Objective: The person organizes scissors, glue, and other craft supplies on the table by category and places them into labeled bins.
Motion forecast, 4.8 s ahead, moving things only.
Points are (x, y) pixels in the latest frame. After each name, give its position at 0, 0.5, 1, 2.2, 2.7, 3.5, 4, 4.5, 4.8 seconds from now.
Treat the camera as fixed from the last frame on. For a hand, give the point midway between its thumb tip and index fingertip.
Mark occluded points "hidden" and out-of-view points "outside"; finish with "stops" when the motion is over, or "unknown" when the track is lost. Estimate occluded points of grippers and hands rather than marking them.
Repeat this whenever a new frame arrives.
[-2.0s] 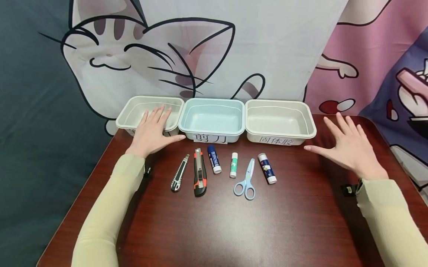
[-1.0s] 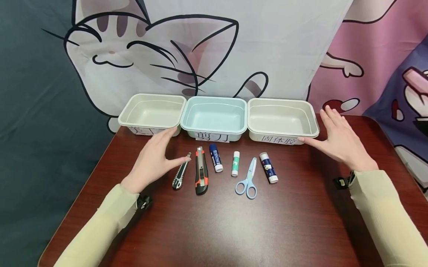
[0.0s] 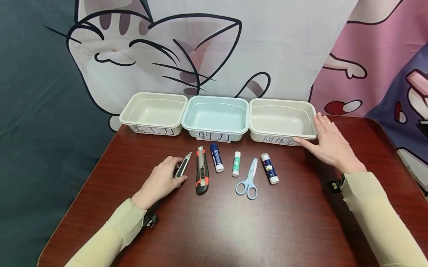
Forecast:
small silver and black utility knife: (182, 168) (181, 166) (181, 157) (162, 99) (159, 101) (157, 119) stops
left hand: (183, 169) (179, 169) (178, 161) (160, 101) (157, 102) (155, 97) (154, 96) (167, 112) (181, 123)

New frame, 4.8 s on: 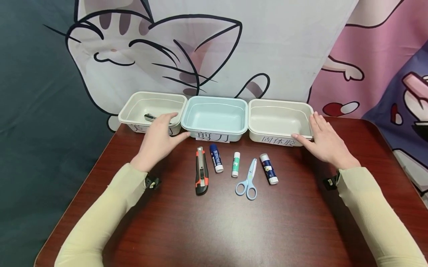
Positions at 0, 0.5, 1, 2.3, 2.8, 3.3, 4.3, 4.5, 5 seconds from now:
large orange and black utility knife: (201, 171) (201, 171) (202, 170) (196, 159) (197, 159) (190, 145) (161, 111) (159, 104) (155, 102)
left hand: (181, 123) (202, 151) (205, 167) (182, 163) (187, 163) (179, 149) (151, 115) (148, 108) (143, 106)

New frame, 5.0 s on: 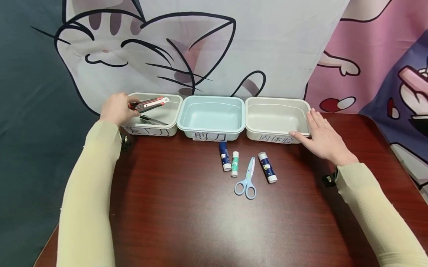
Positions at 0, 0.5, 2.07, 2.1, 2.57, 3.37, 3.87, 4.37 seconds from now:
large orange and black utility knife: (148, 104) (155, 108) (161, 115) stops
left hand: (138, 108) (142, 109) (177, 105) (178, 106) (201, 123) (234, 162) (247, 190) (253, 199)

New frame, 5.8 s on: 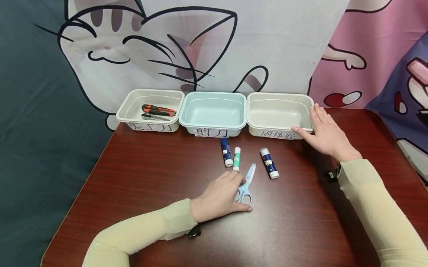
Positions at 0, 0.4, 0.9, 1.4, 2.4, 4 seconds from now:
light blue scissors: (246, 185) (246, 185) (243, 187) (226, 190) (224, 174) (205, 112)
left hand: (248, 198) (248, 198) (238, 195) (217, 194) (215, 179) (201, 120)

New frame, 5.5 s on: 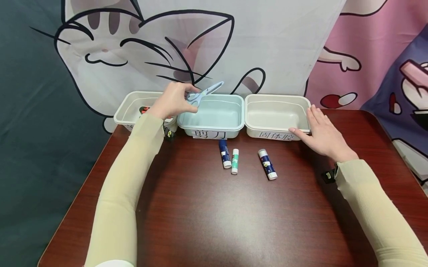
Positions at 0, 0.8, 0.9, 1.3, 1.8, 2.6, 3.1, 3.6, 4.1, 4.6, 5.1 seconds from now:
light blue scissors: (202, 94) (210, 111) (212, 121) stops
blue glue stick with blue cap: (225, 154) (225, 154) (225, 154) (225, 154) (225, 154) (225, 154) (225, 154) (224, 152) (221, 152) (216, 148) (215, 147)
left hand: (196, 100) (206, 113) (206, 111) (207, 107) (210, 106) (217, 125) (223, 144) (225, 150) (220, 149) (216, 149) (216, 147)

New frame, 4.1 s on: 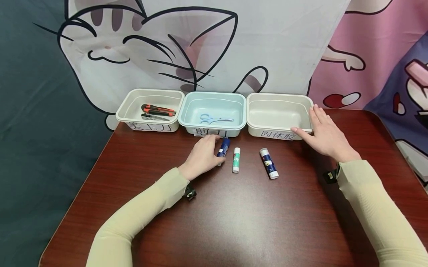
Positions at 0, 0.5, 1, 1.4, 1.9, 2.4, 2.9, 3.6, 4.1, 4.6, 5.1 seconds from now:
blue glue stick with blue cap: (223, 151) (218, 146) (217, 145) (218, 145) (221, 141) (230, 137) (239, 130) (250, 108) (258, 101) (266, 110) (286, 121)
left hand: (222, 148) (218, 148) (218, 146) (218, 146) (221, 141) (230, 137) (239, 130) (250, 105) (258, 98) (262, 97) (264, 96)

